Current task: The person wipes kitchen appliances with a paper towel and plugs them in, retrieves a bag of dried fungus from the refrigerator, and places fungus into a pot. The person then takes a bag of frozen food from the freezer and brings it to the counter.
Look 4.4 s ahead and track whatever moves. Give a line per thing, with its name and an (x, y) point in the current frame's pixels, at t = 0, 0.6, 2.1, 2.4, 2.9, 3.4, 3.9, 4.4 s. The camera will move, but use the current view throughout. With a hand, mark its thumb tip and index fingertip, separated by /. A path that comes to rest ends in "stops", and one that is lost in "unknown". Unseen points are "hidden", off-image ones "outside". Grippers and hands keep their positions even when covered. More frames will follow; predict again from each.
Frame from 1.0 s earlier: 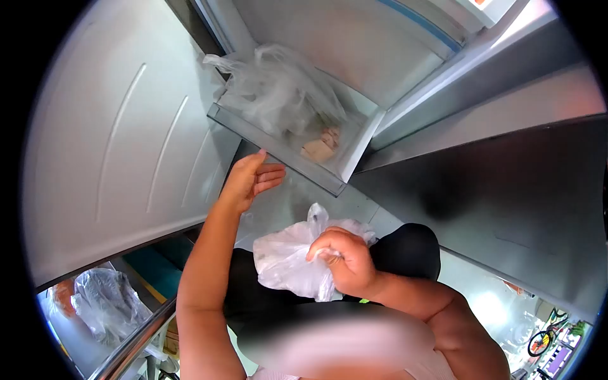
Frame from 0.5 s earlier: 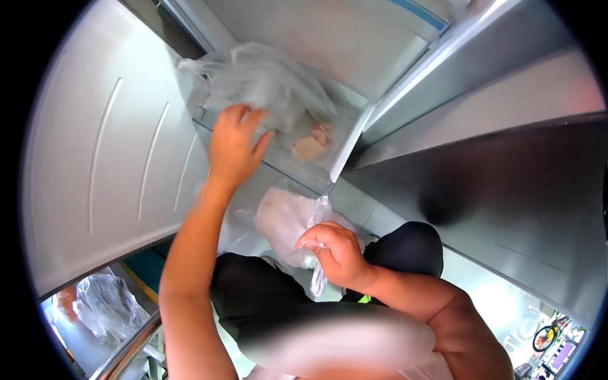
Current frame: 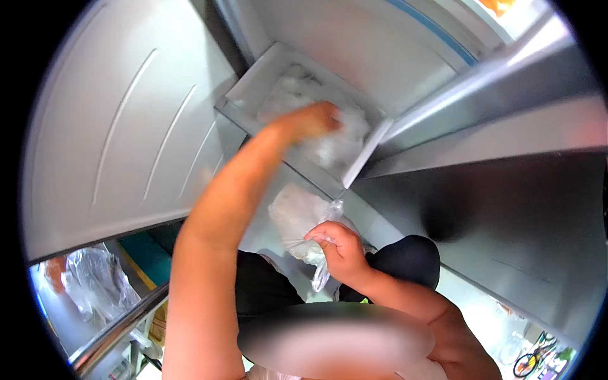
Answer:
white plastic bag of frozen food: (297, 218) (294, 234) (263, 228) (257, 209) (286, 239) (307, 229) outside hidden
clear-fronted freezer drawer: (302, 114) (302, 114) (302, 114) (279, 97) (314, 102) (300, 72) (300, 72) hidden
crumpled translucent bag of food: (318, 122) (309, 111) (267, 147) (267, 147) (267, 147) hidden hidden hidden
left hand: (338, 128)/(333, 122) (340, 176)/(334, 161) (202, 193)/(252, 197) (238, 153)/(274, 160) (263, 104)/(297, 120) (311, 129)/(302, 98) unknown
right hand: (319, 236)/(311, 236) (310, 242)/(302, 242) (331, 230)/(326, 233) (342, 238)/(328, 235) (342, 240)/(333, 244) (332, 214)/(323, 220) unknown

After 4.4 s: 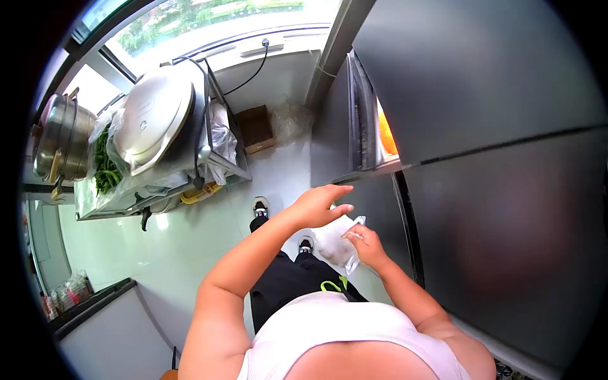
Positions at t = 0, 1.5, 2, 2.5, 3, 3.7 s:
white plastic bag of frozen food: (334, 242) (108, 285) (51, 265) hidden hidden hidden
left hand: (349, 211)/(348, 189) (130, 353)/(138, 357) (109, 337)/(107, 336) (85, 294)/(86, 293) (49, 278)/(50, 277) (46, 260)/(46, 261)
right hand: (349, 235)/(346, 237) (99, 273)/(101, 272) (45, 257)/(47, 259) unknown

